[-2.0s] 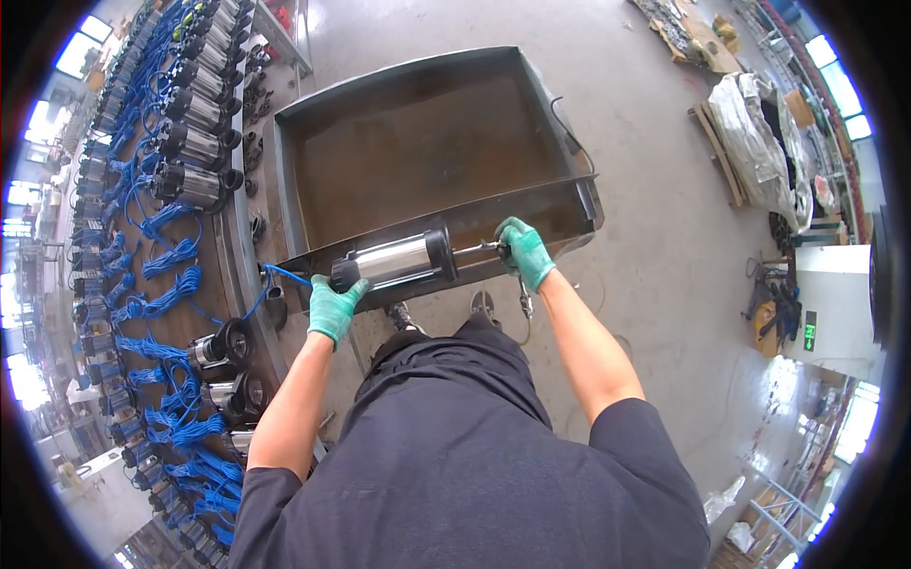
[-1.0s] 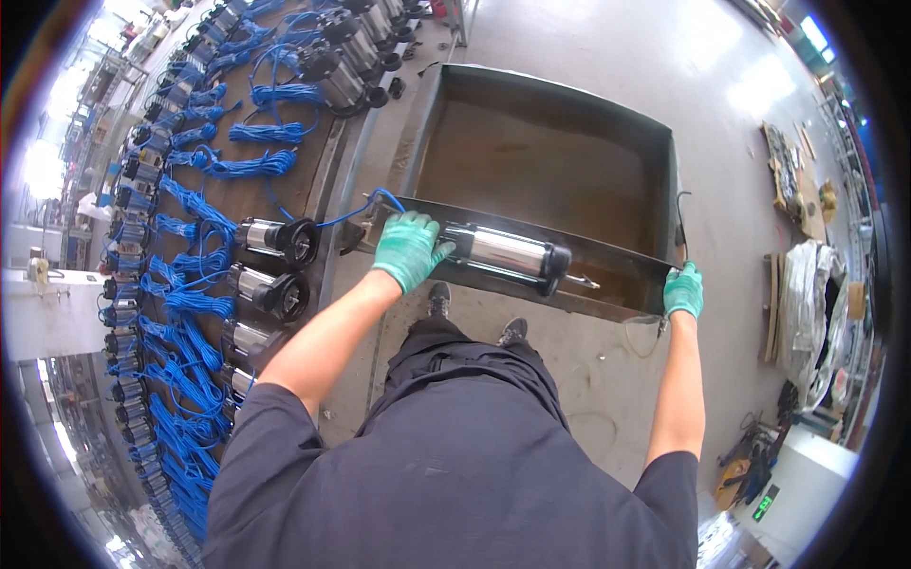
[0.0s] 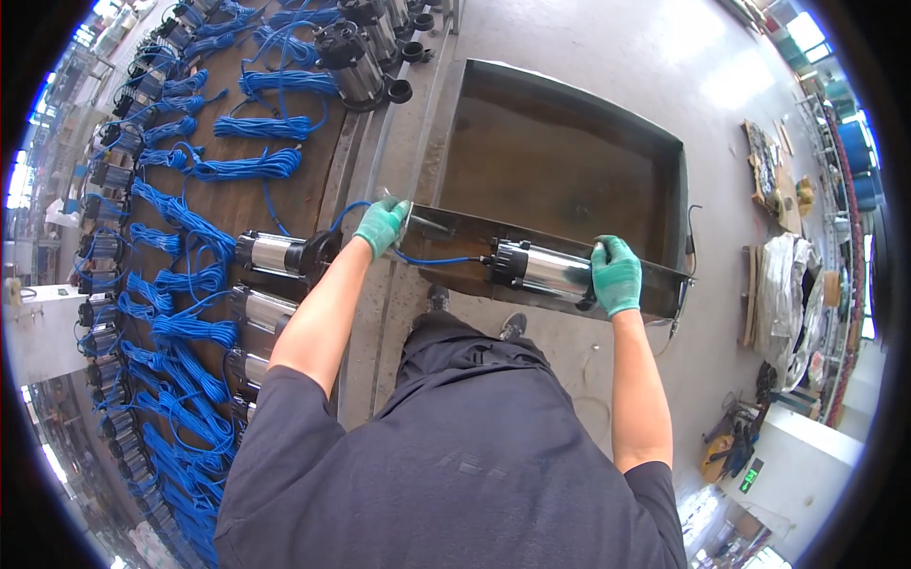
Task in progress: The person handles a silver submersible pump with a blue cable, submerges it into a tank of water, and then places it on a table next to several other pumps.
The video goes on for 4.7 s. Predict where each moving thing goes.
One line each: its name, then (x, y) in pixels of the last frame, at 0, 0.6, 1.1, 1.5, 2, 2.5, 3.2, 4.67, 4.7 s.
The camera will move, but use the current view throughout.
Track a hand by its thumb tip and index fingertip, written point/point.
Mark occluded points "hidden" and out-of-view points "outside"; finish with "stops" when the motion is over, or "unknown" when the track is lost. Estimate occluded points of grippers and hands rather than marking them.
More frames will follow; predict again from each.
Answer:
metal air fitting rod: (404, 222) (463, 254) (464, 255) (461, 253) (464, 254) (455, 252) stops
left hand: (410, 203)/(410, 208) (444, 241)/(445, 244) (453, 251)/(453, 257) (452, 254)/(456, 238) (456, 246)/(463, 234) (446, 252)/(454, 237) (447, 250)/(449, 240) (441, 252)/(439, 243) (442, 252)/(439, 245)

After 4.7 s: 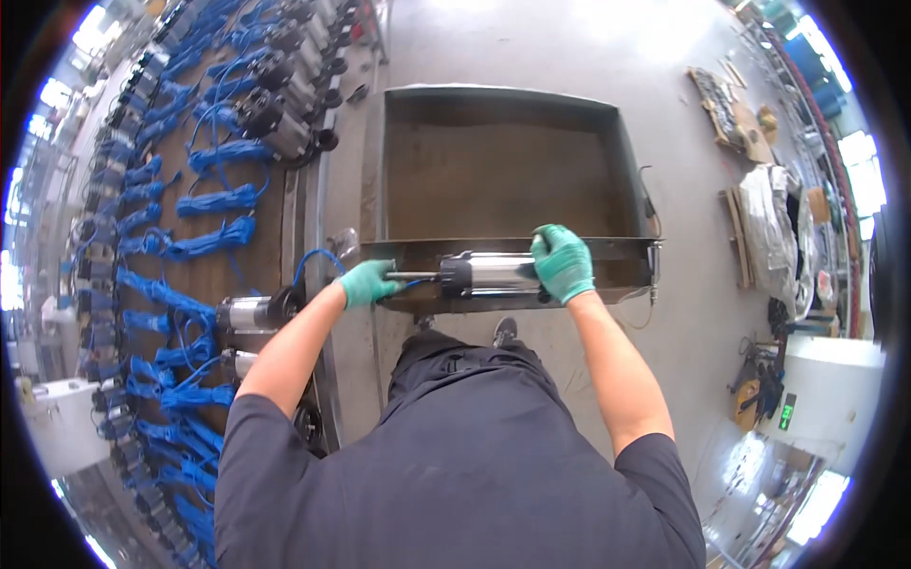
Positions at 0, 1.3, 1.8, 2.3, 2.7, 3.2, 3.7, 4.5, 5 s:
air hose with metal chuck: (655, 265) (642, 263) (461, 310) (371, 302) (369, 303) (368, 301) (386, 296) (671, 277) (651, 268)
left hand: (398, 284)/(395, 279) (396, 303)/(385, 280) (437, 259)/(441, 247) (354, 263)/(365, 277) (370, 263)/(376, 280) (373, 266)/(379, 283) (363, 253)/(379, 266) (519, 255)/(531, 261) (380, 320)/(372, 313)
right hand: (539, 236)/(539, 233) (636, 265)/(630, 267) (467, 324)/(467, 304) (524, 260)/(527, 252) (527, 257)/(529, 252) (527, 258)/(528, 245) (498, 301)/(496, 279) (666, 301)/(667, 294) (643, 280)/(648, 277)

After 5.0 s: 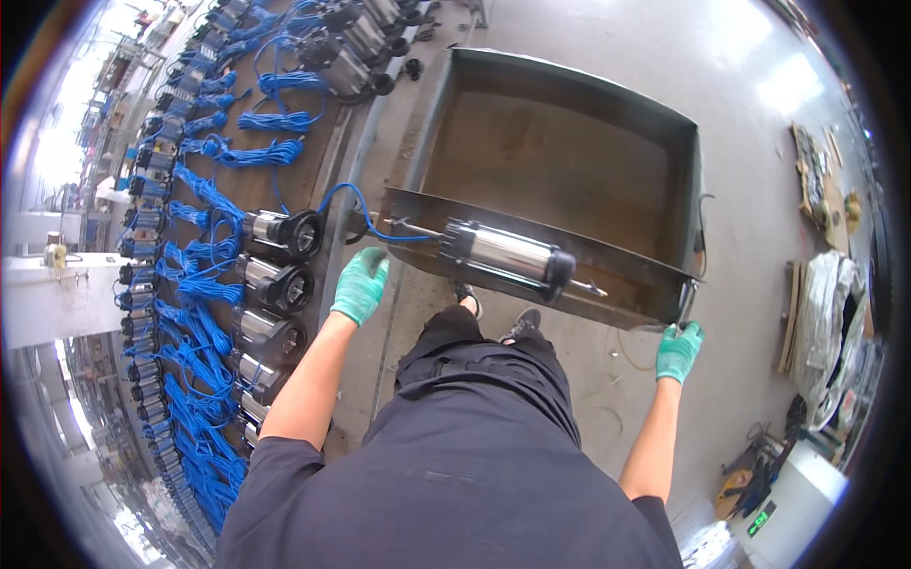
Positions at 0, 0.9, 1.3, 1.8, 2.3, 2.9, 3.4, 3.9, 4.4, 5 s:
silver submersible pump with blue cable: (507, 256) (595, 205) (567, 189) (547, 185) stops
air hose with metal chuck: (685, 310) (634, 233) stops
metal air fitting rod: (417, 229) (492, 154) (504, 166) (488, 170) (481, 167) stops
left hand: (387, 260)/(384, 252) (382, 187)/(374, 186) (453, 171)/(441, 180) (446, 169)/(438, 183) (440, 168)/(430, 182) (432, 165)/(421, 178) unknown
right hand: (675, 321)/(681, 320) (671, 231)/(668, 226) (610, 191)/(614, 184) (585, 183)/(590, 173) (672, 243)/(673, 237) (669, 234)/(672, 247) stops

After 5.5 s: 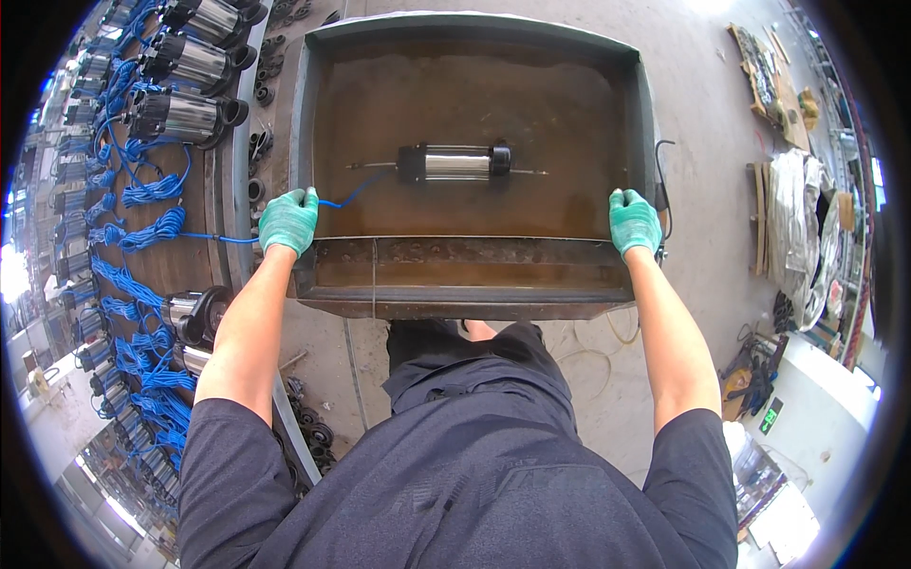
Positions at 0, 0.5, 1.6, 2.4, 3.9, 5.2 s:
silver submersible pump with blue cable: (454, 162) (454, 162) (454, 162) (490, 158) (456, 176) (385, 138)
metal air fitting rod: (530, 172) (530, 172) (530, 172) (537, 173) (514, 201) hidden
left hand: (312, 188)/(306, 202) (312, 187)/(306, 202) (306, 191)/(301, 179) (501, 153)/(491, 152) (460, 181)/(447, 180) (323, 132)/(308, 98)

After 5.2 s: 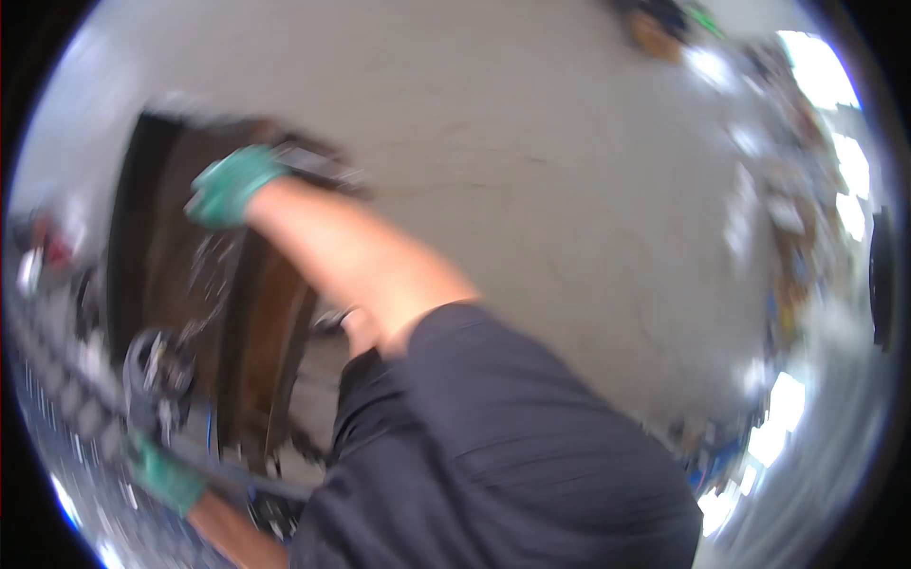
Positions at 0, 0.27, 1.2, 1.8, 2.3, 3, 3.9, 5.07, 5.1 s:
silver submersible pump with blue cable: (157, 387) (186, 448) (249, 420) (244, 431) stops
metal air fitting rod: hidden (194, 409) (287, 281) (293, 268) (307, 238) (296, 248) (297, 251) (314, 193) (318, 184)
metal air fitting rod: (255, 339) (255, 339) (255, 339) (275, 323) (273, 309) (275, 304) (284, 306) (272, 377) (273, 373)
left hand: (145, 431)/(131, 427) (179, 459)/(193, 474) (248, 384)/(244, 388) (246, 426)/(242, 416) (256, 416)/(243, 408) (255, 422)/(245, 412) (238, 407)/(254, 405) (236, 439)/(235, 434) (239, 439)/(237, 434)
right hand: (206, 203)/(217, 201) (206, 374)/(185, 349) (285, 299)/(276, 285) (289, 284)/(300, 278) (311, 262)/(315, 239) (294, 256)/(282, 254) (288, 271)/(286, 269) (326, 217)/(332, 215) (325, 211)/(332, 208)

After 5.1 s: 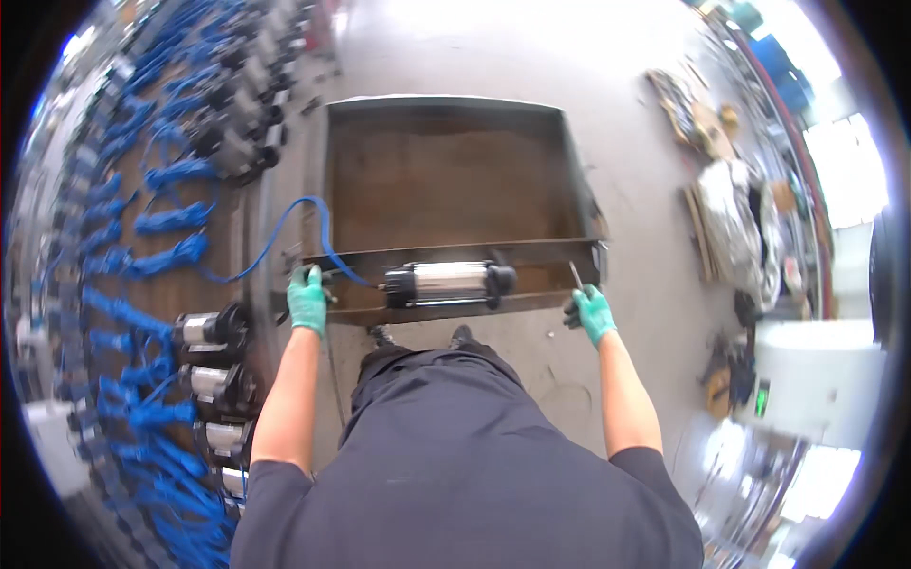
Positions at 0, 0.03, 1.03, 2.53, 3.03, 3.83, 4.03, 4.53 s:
silver submersible pump with blue cable: (448, 283) (448, 283) (514, 276) (434, 284) (509, 276) (275, 244) (239, 237) (202, 263)
left hand: (321, 263)/(322, 261) (322, 266)/(324, 264) (408, 222)/(445, 224) (254, 250)/(287, 253) (366, 222)/(396, 230) (250, 220)/(252, 222) (230, 242)/(230, 242) (132, 265)/(143, 260)
right hand: (578, 294)/(576, 296) (581, 291)/(579, 294) (542, 278)/(546, 277) (493, 277)/(498, 264) (533, 290)/(535, 274) (424, 244)/(421, 224) (357, 225)/(358, 211) (221, 246)/(241, 238)

